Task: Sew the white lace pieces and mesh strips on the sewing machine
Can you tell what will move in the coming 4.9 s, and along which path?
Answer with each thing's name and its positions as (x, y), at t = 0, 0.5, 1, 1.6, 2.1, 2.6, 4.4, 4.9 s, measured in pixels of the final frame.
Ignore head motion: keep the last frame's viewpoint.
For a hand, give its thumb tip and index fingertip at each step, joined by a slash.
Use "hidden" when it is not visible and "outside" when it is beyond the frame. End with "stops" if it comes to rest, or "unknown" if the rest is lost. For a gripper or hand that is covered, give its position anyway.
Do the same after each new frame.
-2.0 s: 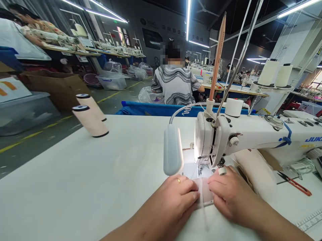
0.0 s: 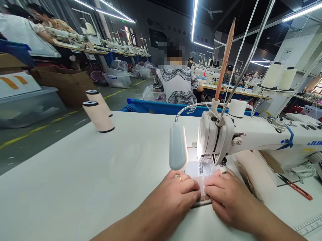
pale peach thread cone: (99, 116) (99, 116) (99, 116) (99, 116) (99, 116) (99, 116) (59, 115) (17, 171)
sheer white mesh fabric: (202, 188) (200, 181) (192, 185) (191, 178) (200, 178) (199, 173) hidden (176, 197)
left hand: (189, 194)/(200, 205) (190, 185)/(200, 190) (79, 205)/(83, 183) (177, 174)/(185, 173) (188, 182)/(199, 183) (190, 178)/(199, 172) (87, 117)/(74, 114) (64, 167)/(53, 159)
right hand: (214, 198)/(205, 200) (211, 187)/(201, 187) (214, 187)/(202, 188) (212, 187)/(201, 187) (212, 187)/(201, 185) (210, 180)/(202, 173) unknown

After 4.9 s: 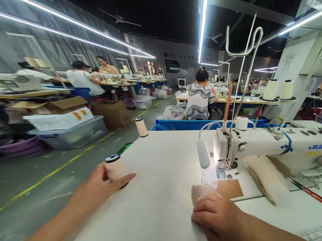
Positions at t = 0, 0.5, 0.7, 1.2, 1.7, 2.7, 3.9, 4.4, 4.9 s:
sheer white mesh fabric: (201, 194) (210, 217) (216, 221) (220, 197) (214, 194) (217, 192) (229, 216) (226, 206) (224, 198)
left hand: (130, 170)/(122, 166) (172, 187)/(171, 182) (209, 201)/(204, 204) (213, 189)/(211, 198) (209, 194)/(217, 184) (207, 188)/(213, 193) (224, 207)/(218, 218) (215, 188)/(218, 197) (213, 194)/(221, 186)
right hand: (202, 227)/(190, 223) outside outside (221, 201)/(219, 184) (219, 192)/(221, 199) (220, 191)/(218, 188) (230, 206)/(234, 208) (224, 183)/(228, 185) (225, 184)/(221, 187)

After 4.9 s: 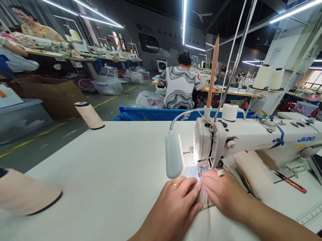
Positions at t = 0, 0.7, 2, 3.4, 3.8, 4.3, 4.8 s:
sheer white mesh fabric: (205, 203) (208, 202) (203, 193) (201, 186) (200, 181) (199, 189) (200, 189)
left hand: (192, 199)/(202, 189) (194, 197)/(204, 187) (195, 194)/(199, 204) (193, 180)/(197, 189) (192, 181)/(196, 178) (192, 211)/(194, 211) (192, 198)/(198, 201)
right hand: (208, 186)/(203, 190) (211, 180)/(204, 181) (202, 213)/(216, 207) (204, 196)/(208, 195) (205, 193)/(205, 187) (206, 197)/(203, 199) (211, 196)/(210, 203)

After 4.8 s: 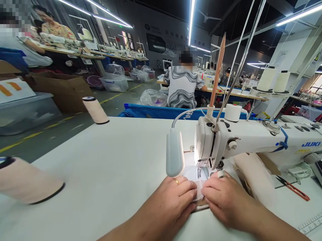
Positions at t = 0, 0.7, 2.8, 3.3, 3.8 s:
sheer white mesh fabric: (199, 189) (199, 184) outside (48, 228) (64, 212)
left hand: (190, 198)/(197, 201) (189, 196)/(196, 204) outside outside (12, 190)/(26, 198)
right hand: (209, 197)/(209, 204) (210, 192)/(207, 198) outside (43, 193)/(70, 188) (68, 178)/(83, 167)

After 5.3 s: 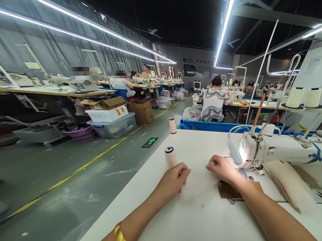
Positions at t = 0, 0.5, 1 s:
right hand: (205, 167)/(211, 168) (205, 161)/(210, 165) (208, 164)/(209, 159)

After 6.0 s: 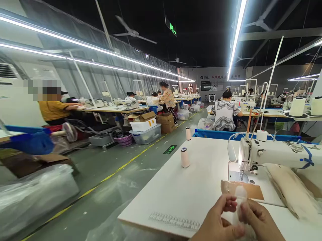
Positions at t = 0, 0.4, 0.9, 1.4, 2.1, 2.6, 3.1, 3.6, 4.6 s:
sheer white mesh fabric: (240, 208) (237, 209) (236, 204) (241, 211) (242, 194) stops
left hand: (242, 227)/(235, 207) (231, 194)/(228, 195) (248, 200)/(242, 190) (242, 198)/(234, 200) (242, 180)/(237, 185) (242, 181)/(237, 185) (242, 181)/(233, 184) (241, 182)/(233, 186) (242, 180)/(237, 182)
right hand: (240, 201)/(243, 221) (244, 183)/(246, 204) (248, 191)/(241, 193) (241, 199)/(246, 203) (240, 182)/(242, 184) (240, 182)/(242, 186) (240, 184)/(242, 187) (240, 185)/(243, 188) (240, 185)/(241, 183)

